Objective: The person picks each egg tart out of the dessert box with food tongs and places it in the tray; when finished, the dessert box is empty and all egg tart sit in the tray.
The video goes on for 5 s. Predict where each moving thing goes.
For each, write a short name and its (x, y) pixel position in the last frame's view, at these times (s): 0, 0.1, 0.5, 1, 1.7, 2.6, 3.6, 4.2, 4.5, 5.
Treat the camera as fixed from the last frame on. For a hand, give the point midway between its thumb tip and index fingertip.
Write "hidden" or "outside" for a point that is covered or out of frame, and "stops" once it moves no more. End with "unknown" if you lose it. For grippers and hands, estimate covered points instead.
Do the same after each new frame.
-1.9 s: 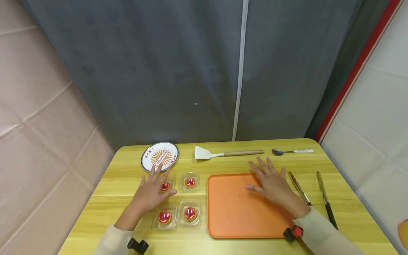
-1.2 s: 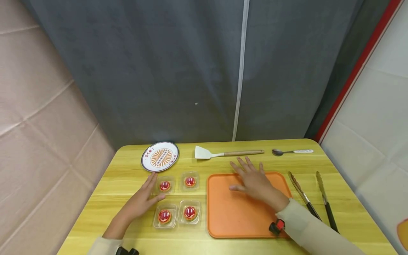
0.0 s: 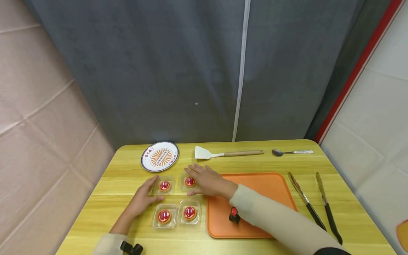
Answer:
clear plastic dessert box lid: (164, 185) (164, 185) (164, 185) (166, 184) (167, 184) (167, 184) (167, 184) (167, 182) (167, 181) (163, 175)
left hand: (159, 187) (160, 187) (161, 186) (163, 185) (163, 185) (163, 185) (163, 184) (163, 184) (161, 181) (158, 176)
right hand: (184, 183) (180, 183) (170, 184) (169, 186) (170, 186) (169, 185) (169, 183) (169, 182) (169, 180) (164, 173)

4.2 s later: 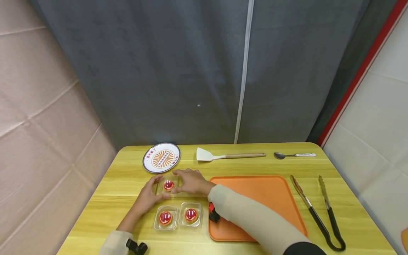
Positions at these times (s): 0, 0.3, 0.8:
clear plastic dessert box lid: (168, 183) (168, 182) (165, 176)
left hand: (165, 186) (162, 183) (159, 177)
right hand: (170, 183) (170, 181) (166, 175)

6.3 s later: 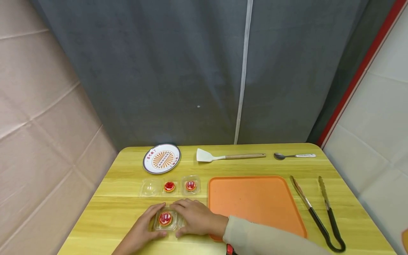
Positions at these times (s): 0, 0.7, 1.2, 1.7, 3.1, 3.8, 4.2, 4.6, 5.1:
clear plastic dessert box lid: (166, 218) (166, 218) (166, 219) (165, 218) (166, 218) (166, 216) (166, 216) (166, 215) (165, 208)
left hand: (167, 220) (168, 220) (168, 220) (167, 220) (168, 220) (169, 219) (169, 219) (167, 218) (165, 205)
right hand: (170, 223) (170, 221) (170, 221) (169, 220) (169, 220) (168, 218) (168, 218) (167, 216) (163, 208)

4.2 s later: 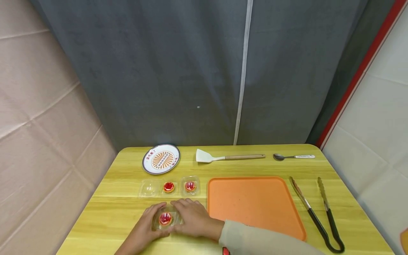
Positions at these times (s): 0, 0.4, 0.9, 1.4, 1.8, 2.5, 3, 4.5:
clear plastic dessert box lid: (166, 217) (165, 216) (164, 208) (177, 198) (190, 189) (209, 173) (226, 168) (229, 169)
left hand: (169, 220) (166, 219) (164, 206) (174, 189) (191, 190) (207, 172) (224, 168) (202, 177)
right hand: (168, 218) (166, 217) (163, 209) (174, 190) (193, 179) (212, 174) (230, 166) (223, 173)

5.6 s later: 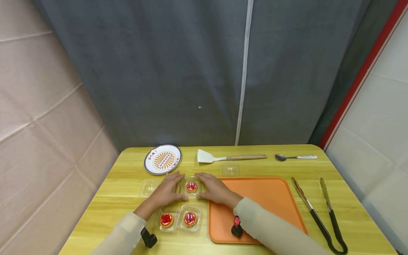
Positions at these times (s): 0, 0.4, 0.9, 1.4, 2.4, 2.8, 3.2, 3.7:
clear plastic dessert box lid: (192, 186) (192, 186) (191, 186) (192, 185) (190, 175) (189, 175) (188, 171) (188, 172)
left hand: (186, 188) (187, 188) (187, 187) (186, 187) (187, 177) (186, 176) (183, 172) (182, 171)
right hand: (194, 187) (194, 187) (193, 187) (193, 186) (194, 174) (194, 176) (193, 172) (192, 170)

